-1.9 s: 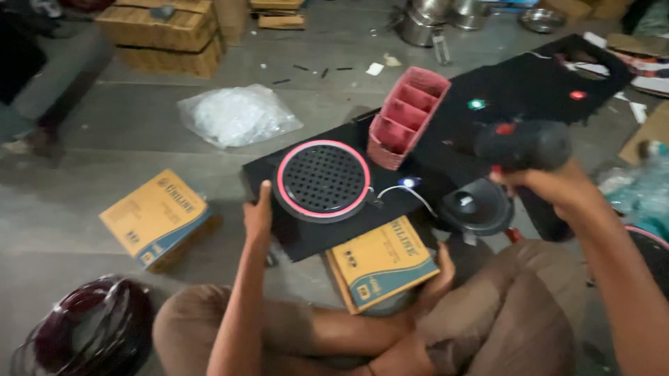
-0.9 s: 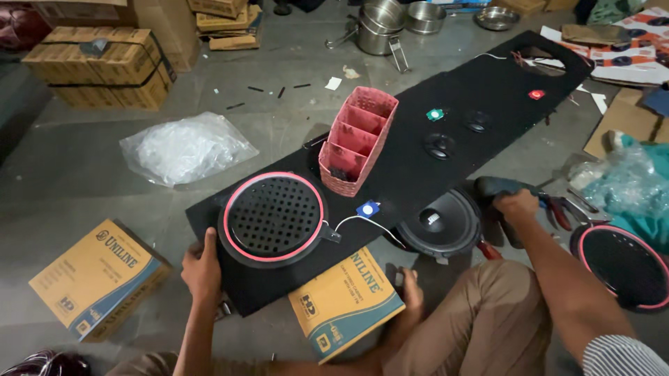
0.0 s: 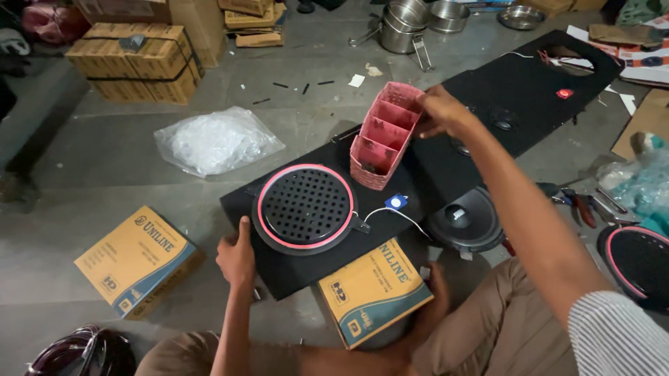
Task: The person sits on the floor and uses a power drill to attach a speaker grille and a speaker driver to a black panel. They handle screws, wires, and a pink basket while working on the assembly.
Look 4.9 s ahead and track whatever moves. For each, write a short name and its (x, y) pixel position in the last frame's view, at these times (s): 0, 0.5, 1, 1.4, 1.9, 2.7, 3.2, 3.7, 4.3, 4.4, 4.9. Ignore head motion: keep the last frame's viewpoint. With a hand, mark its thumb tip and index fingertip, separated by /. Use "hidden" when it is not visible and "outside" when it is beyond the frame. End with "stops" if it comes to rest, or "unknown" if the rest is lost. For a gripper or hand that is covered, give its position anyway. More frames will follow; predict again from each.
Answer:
pink divided basket: (386, 135) (417, 134) (595, 201) (626, 322) (609, 303) stops
long black speaker panel: (431, 151) (440, 162) (425, 136) (428, 144) (428, 143) (429, 144) (399, 138) (322, 150) (322, 157) (328, 158) (307, 169)
left hand: (244, 219)/(237, 237) (243, 217)/(235, 234) (241, 215)/(232, 236) (243, 215)/(235, 236) (257, 240)/(245, 255) (249, 246)/(251, 259) (180, 218)/(175, 228) (33, 256)/(42, 255) (312, 190)/(324, 201) (311, 189)/(320, 203) (297, 204)/(297, 229)
right hand: (417, 100)/(415, 102) (461, 130)/(465, 122) outside/(640, 197) (667, 345)/(657, 339) (567, 160)/(564, 163) (516, 130)/(500, 131) (475, 132)/(470, 127) (384, 156)/(383, 155) (360, 186)/(354, 185) (364, 187)/(360, 188) (532, 147)/(527, 156)

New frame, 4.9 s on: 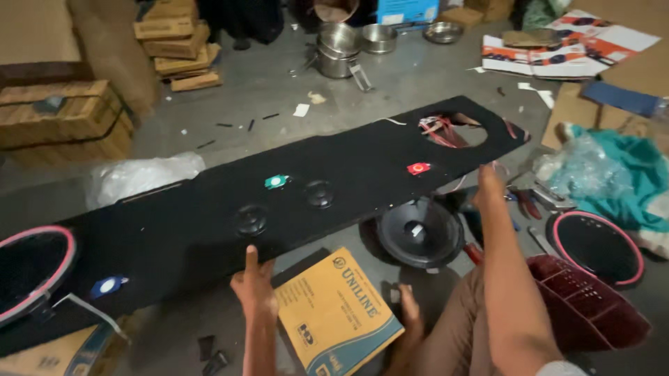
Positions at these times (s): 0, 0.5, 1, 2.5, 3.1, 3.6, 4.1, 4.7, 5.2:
long black speaker panel: (256, 209) (236, 211) (115, 298) (22, 372) (19, 370) (24, 367) (29, 365) (45, 346) (48, 347)
left hand: (250, 248)/(253, 274) (221, 257)/(226, 266) (77, 371)/(83, 363) (176, 368)/(178, 375) (206, 363)/(215, 365) outside/(350, 356) (317, 311)/(295, 280) (247, 188)/(231, 187) (260, 224)/(241, 203)
right hand: (478, 156)/(475, 165) (439, 171)/(440, 190) (369, 223)/(384, 235) outside (362, 229)/(355, 219) (350, 256)/(345, 242) (347, 258)/(342, 244) (347, 258)/(343, 243) (338, 246)/(347, 244)

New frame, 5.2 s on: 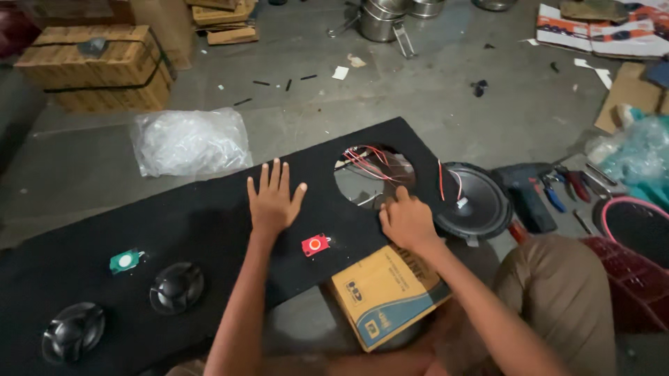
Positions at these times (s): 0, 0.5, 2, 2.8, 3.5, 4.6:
red and white wires: (368, 165) (368, 165) (366, 159) (354, 166) (355, 170) (409, 184)
left hand: (301, 186)/(283, 164) (303, 197)/(286, 175) stops
right hand: (381, 208)/(389, 208) (433, 165)/(439, 160) (363, 174)/(375, 157) (355, 190)/(349, 187) (342, 192)/(338, 194) (342, 288)/(331, 260)

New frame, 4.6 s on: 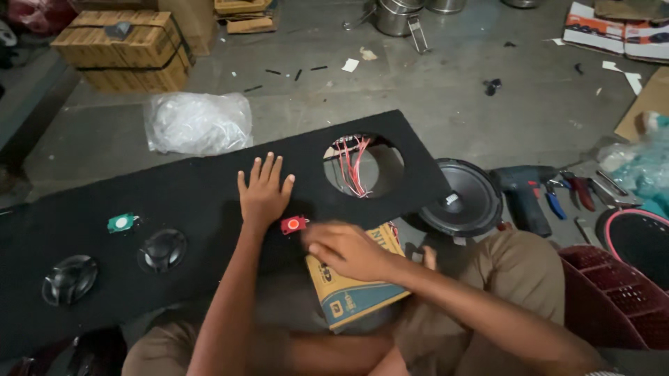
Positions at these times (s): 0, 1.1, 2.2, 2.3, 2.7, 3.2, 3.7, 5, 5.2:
round black speaker driver: (458, 197) (456, 194) (495, 144) (482, 146) (382, 161) (415, 168) (411, 156) (427, 155) (428, 155)
left hand: (290, 177)/(278, 157) (300, 208)/(281, 190) (301, 210)/(282, 191) (301, 210)/(282, 192) (300, 210)/(281, 192) (301, 211)/(282, 193) (301, 210)/(282, 192) (383, 152)/(392, 151) (379, 151)/(391, 150)
right hand: (313, 262)/(307, 236) (462, 159)/(476, 162) (541, 98)/(545, 111) (536, 101)/(535, 113) (427, 127)/(426, 129) (449, 134)/(450, 132) (454, 130)/(457, 133) (446, 134)/(430, 149) (452, 124)/(436, 136)

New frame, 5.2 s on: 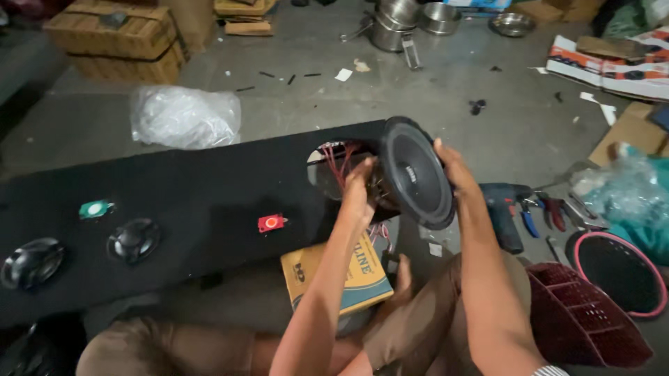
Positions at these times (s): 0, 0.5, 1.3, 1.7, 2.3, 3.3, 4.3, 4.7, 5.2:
round black speaker driver: (414, 172) (441, 163) (477, 143) (606, 247) (422, 144) (361, 167) (354, 172) stops
left hand: (368, 166)/(379, 166) (385, 131)/(392, 133) (441, 129)/(435, 101) (610, 259)/(554, 121) (365, 137)/(379, 111) (319, 159)/(327, 175) (309, 168)/(312, 170) stops
right hand: (439, 146)/(424, 156) (474, 135)/(450, 137) (562, 113)/(526, 118) (546, 125)/(506, 121) (475, 115)/(441, 117) (399, 142)/(396, 154) (394, 160)/(396, 160) (398, 163)/(399, 155) (398, 168)/(394, 155)

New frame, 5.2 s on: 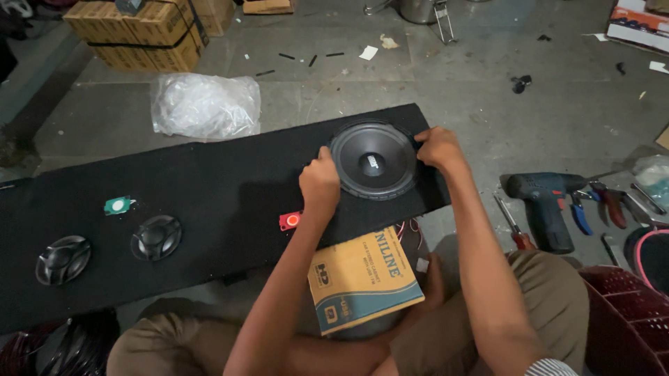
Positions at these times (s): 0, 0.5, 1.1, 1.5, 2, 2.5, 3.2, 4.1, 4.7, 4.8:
cordless power drill: (546, 204) (546, 204) (546, 204) (542, 197) (503, 198) (497, 213) stops
pink divided basket: (625, 313) (625, 313) (625, 313) (625, 313) (625, 313) outside (528, 167) (239, 186) (254, 185) (254, 181)
left hand: (327, 160)/(325, 160) (329, 162)/(325, 154) (333, 162)/(327, 162) (336, 171)/(330, 168) (334, 168)/(328, 165) (335, 167)/(329, 167) (330, 162)/(325, 164) (148, 159)/(184, 159) (239, 148)/(212, 127) (240, 153)/(217, 140)
right hand: (422, 154)/(418, 138) (423, 156)/(420, 143) (476, 156)/(479, 154) (494, 171)/(500, 171) (499, 184)/(503, 184) (606, 291)/(615, 267) (483, 163)/(497, 116) (266, 182)/(265, 171) (300, 159)/(294, 155) (306, 150)/(302, 146)

